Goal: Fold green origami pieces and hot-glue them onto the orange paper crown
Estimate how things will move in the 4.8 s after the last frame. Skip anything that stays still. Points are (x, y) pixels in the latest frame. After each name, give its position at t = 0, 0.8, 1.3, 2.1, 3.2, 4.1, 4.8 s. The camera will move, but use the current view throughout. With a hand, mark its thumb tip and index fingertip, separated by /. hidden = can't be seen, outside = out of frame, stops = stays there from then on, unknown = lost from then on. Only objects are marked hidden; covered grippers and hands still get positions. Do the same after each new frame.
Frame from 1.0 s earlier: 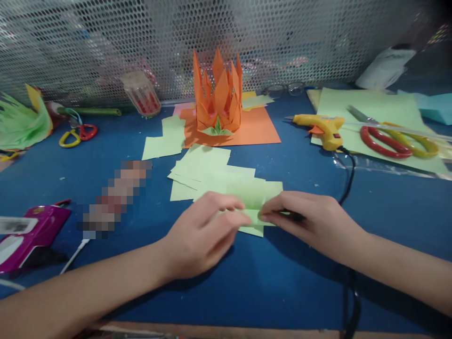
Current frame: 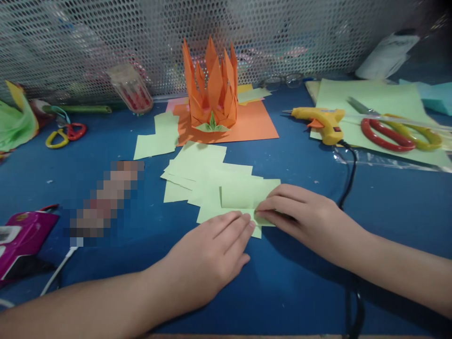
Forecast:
light green origami paper piece: (249, 202) (252, 201) (251, 204) (260, 214) (260, 218) stops
left hand: (253, 254)/(256, 226) (251, 253)/(256, 230) (251, 254)/(251, 228) (237, 244)/(251, 233) (237, 244)/(253, 225) (237, 245)/(253, 224) (233, 243)/(251, 226)
right hand: (263, 213)/(262, 214) (276, 222)/(257, 224) (290, 219)/(265, 232) (271, 204)/(261, 190) (285, 221)/(257, 219) (284, 224)/(255, 218) (288, 227)/(261, 220)

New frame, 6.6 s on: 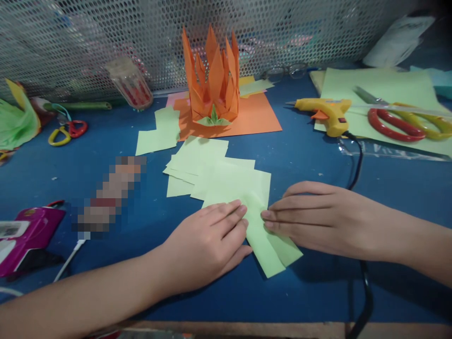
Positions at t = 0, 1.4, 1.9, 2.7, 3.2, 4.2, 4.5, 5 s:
light green origami paper piece: (266, 237) (253, 213) (254, 211) (253, 210) (253, 211) (252, 218) (252, 210) (252, 208)
left hand: (253, 246)/(248, 224) (250, 232)/(236, 237) (247, 223)/(236, 221) (243, 242)/(255, 228) (252, 252)/(257, 229) (236, 222)/(245, 226) (243, 230)/(244, 227) (241, 217)/(229, 221)
right hand: (291, 232)/(266, 229) (270, 216)/(260, 193) (267, 212)/(260, 187) (266, 209)/(257, 197) (267, 209)/(255, 195) (276, 230)/(272, 238) (266, 226)/(263, 229) (263, 213)/(271, 227)

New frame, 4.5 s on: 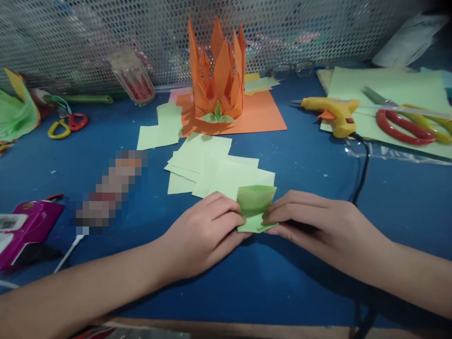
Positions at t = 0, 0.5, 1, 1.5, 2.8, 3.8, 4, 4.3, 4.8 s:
light green origami paper piece: (256, 210) (256, 207) (256, 204) (255, 202) (256, 202) (261, 201) (262, 198) stops
left hand: (246, 230)/(247, 226) (244, 216)/(232, 220) (245, 225)/(251, 220) (245, 235)/(254, 221) (245, 242)/(259, 226) (241, 254)/(257, 227) (236, 251)/(256, 225) (236, 248)/(257, 225) (232, 242)/(258, 220)
right hand: (271, 227)/(267, 229) (267, 213)/(275, 227) (266, 213)/(278, 225) (270, 212)/(281, 220) (281, 203)/(270, 181) (269, 205)/(254, 172) (268, 206)/(253, 174) (266, 207)/(253, 174) (261, 209)/(253, 172)

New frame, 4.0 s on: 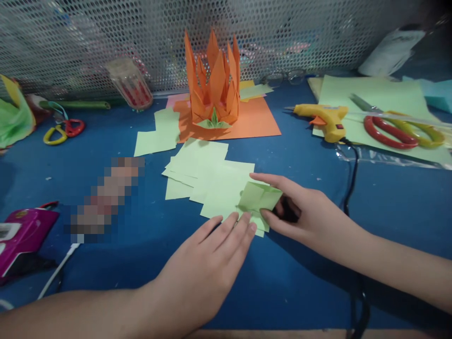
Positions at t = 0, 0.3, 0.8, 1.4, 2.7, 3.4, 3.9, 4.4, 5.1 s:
light green origami paper piece: (258, 203) (258, 204) (260, 202) (268, 217) (252, 231) stops
left hand: (234, 256)/(253, 230) (234, 253)/(254, 229) (230, 247)/(255, 224) (249, 250)/(244, 217) (250, 239)/(239, 237) (245, 242)/(249, 238) (242, 251)/(248, 242) (246, 276)/(248, 242) (238, 239)/(237, 245)
right hand: (264, 211)/(249, 179) (262, 211)/(249, 180) (258, 213)/(249, 178) (267, 239)/(251, 192) (267, 235)/(276, 248) (265, 233)/(271, 241) (264, 235)/(261, 238) (266, 235)/(258, 242) (260, 231)/(267, 232)

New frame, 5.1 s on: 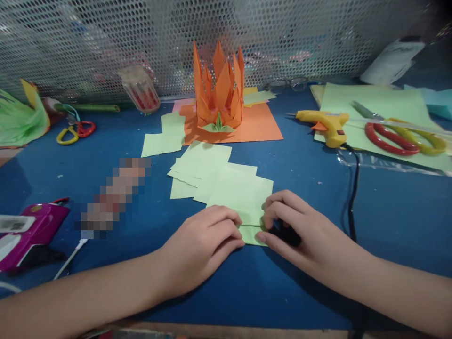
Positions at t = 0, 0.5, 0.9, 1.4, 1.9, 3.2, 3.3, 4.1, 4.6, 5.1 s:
light green origami paper piece: (252, 228) (252, 229) (255, 233) (254, 221) (249, 217) (250, 218) (250, 218) (248, 219) (250, 218) (252, 219)
left hand: (240, 237)/(239, 243) (246, 259)/(243, 242) (241, 242)/(241, 237) (242, 233)/(244, 233) (239, 226)/(234, 231) (248, 247)/(250, 229) (246, 247)/(249, 229) (234, 243)/(242, 234) (235, 242)/(245, 235) (231, 236)/(249, 235)
right hand: (262, 230)/(268, 232) (260, 228)/(259, 228) (261, 242)/(261, 233) (263, 234)/(258, 233) (262, 223)/(256, 210) (261, 225)/(252, 215) (261, 227)/(248, 217) (273, 238)/(247, 238) (281, 227)/(268, 241) (280, 222)/(273, 230)

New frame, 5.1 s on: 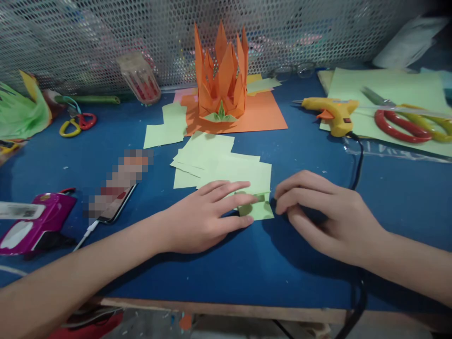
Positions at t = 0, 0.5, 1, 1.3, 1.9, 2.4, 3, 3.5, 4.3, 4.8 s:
light green origami paper piece: (255, 205) (258, 207) (256, 205) (251, 205) (256, 214) (256, 216) (255, 220) (254, 221) (251, 214) (251, 216)
left hand: (234, 222)/(252, 221) (234, 225)/(255, 208) (236, 234)/(251, 222) (236, 233)/(255, 223) (246, 228)/(252, 219) (244, 232)/(258, 224) (239, 230)/(255, 226) (244, 233)/(255, 225) (254, 236)/(238, 224) (241, 213)/(243, 204)
right hand: (283, 208)/(276, 215) (265, 221)/(248, 206) (282, 202)/(269, 205) (274, 204)/(272, 203) (275, 222)/(271, 226) (271, 230)/(263, 223) (271, 231)/(255, 223) (271, 232)/(257, 225) (265, 222)/(266, 210) (277, 218)/(259, 215)

